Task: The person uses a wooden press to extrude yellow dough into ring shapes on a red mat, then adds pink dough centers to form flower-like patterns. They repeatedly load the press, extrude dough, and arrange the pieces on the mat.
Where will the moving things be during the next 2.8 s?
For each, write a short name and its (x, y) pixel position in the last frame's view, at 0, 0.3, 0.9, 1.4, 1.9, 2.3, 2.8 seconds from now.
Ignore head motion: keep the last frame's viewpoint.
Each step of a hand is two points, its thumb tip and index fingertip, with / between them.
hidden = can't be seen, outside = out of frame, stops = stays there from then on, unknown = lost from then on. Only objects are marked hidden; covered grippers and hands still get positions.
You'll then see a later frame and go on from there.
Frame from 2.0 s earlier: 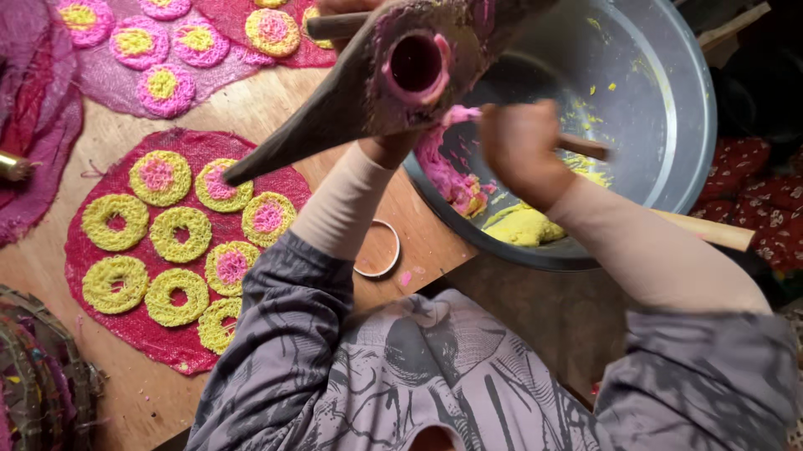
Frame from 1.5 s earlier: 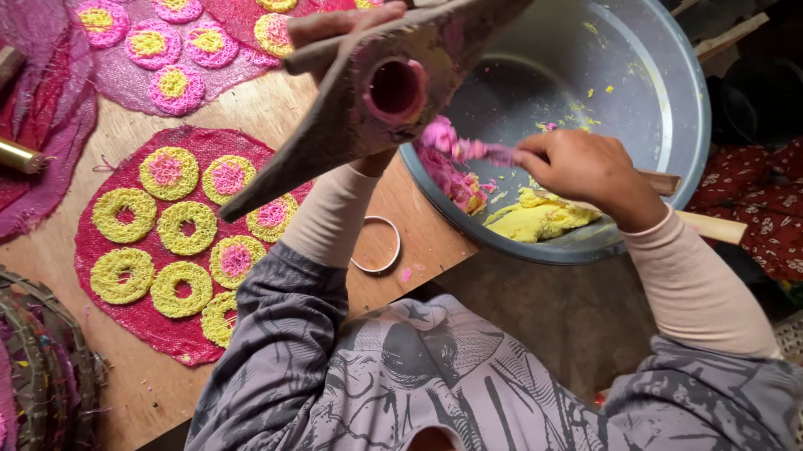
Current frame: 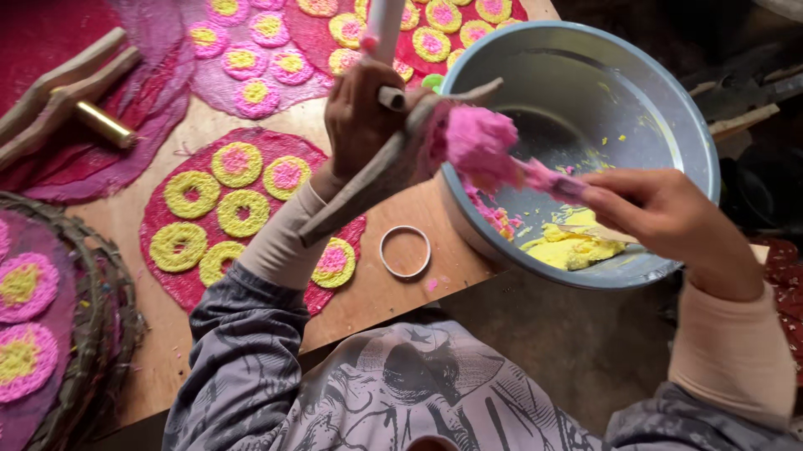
wooden press half with dough barrel: (409, 148) (397, 150) (350, 150) (301, 107) (335, 136) (166, 114) (105, 255)
wooden press half with white plunger: (386, 69) (363, 97) (299, 89) (253, 71) (285, 101) (284, 132) (268, 277)
pink-stained wooden spatula: (590, 197) (523, 206) (484, 225) (452, 215) (424, 211) (559, 236) (550, 273)
lump of pink dough: (479, 144) (431, 148) (374, 141) (342, 96) (361, 128) (166, 112) (86, 233)
left hand: (425, 92)/(397, 90) (407, 114)/(378, 106) (340, 92)/(314, 94) (324, 75)/(297, 71) (363, 106)/(335, 92) (246, 123)/(224, 101) (142, 225)/(173, 195)
right hand: (589, 197)/(576, 185) (485, 189)/(490, 175) (515, 208)/(521, 194) (487, 205)/(481, 191) (442, 210)/(443, 196) (542, 218)/(548, 216) (293, 280)/(310, 240)

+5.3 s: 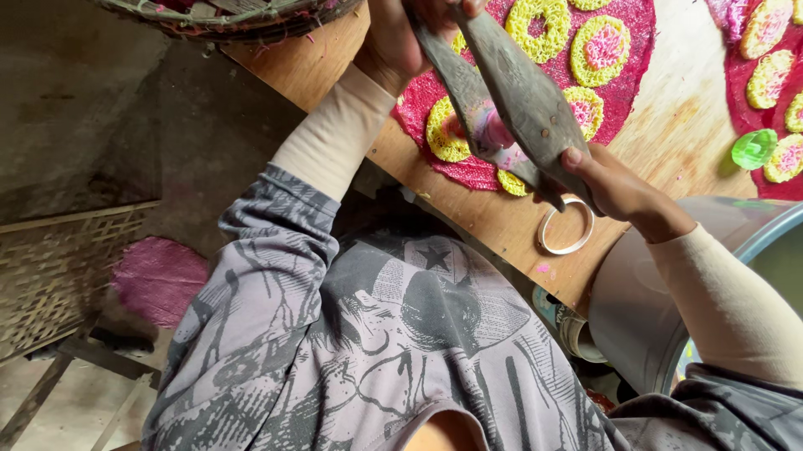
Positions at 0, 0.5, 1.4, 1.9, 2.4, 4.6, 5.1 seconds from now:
wooden press half with dough barrel: (483, 123) (558, 111) (545, 55) (534, 8) (568, 81) outside outside
wooden press half with white plunger: (533, 100) (634, 102) outside (660, 72) (657, 66) outside outside
right hand: (578, 153)/(545, 177) (653, 184)/(619, 166) (610, 149)/(610, 163) (731, 175)/(731, 135) (678, 164)/(599, 174) outside outside/(585, 25)

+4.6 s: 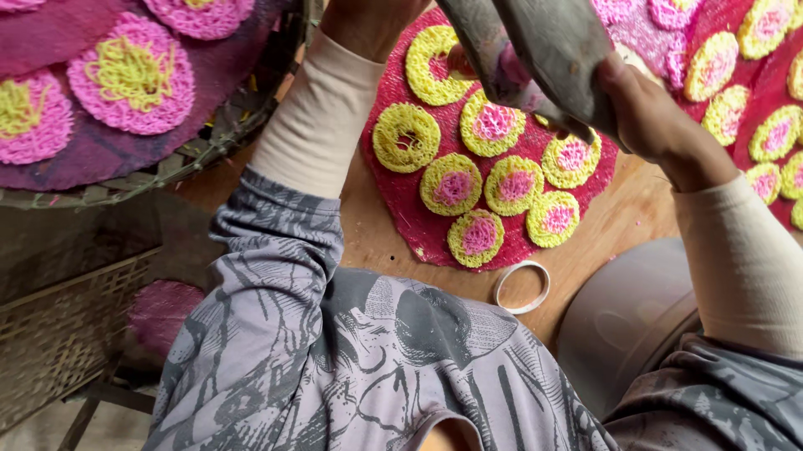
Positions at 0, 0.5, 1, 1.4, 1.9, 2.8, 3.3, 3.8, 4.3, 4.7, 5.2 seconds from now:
wooden press half with dough barrel: (504, 69) (480, 71) (474, 109) (445, 123) (482, 83) hidden hidden hidden hidden hidden hidden
wooden press half with white plunger: (558, 53) (521, 45) (514, 77) (468, 94) (523, 50) hidden hidden hidden hidden hidden hidden
red mat with yellow dough rings: (492, 140) (492, 140) (492, 140) (492, 140) (492, 140) (492, 140) (492, 140) (492, 140) (465, 101) (488, 113) (637, 5)
right hand: (609, 63)/(560, 91) (571, 54)/(546, 109) (574, 96)/(537, 133) (526, 101)/(520, 147) (574, 77)/(563, 120) unknown

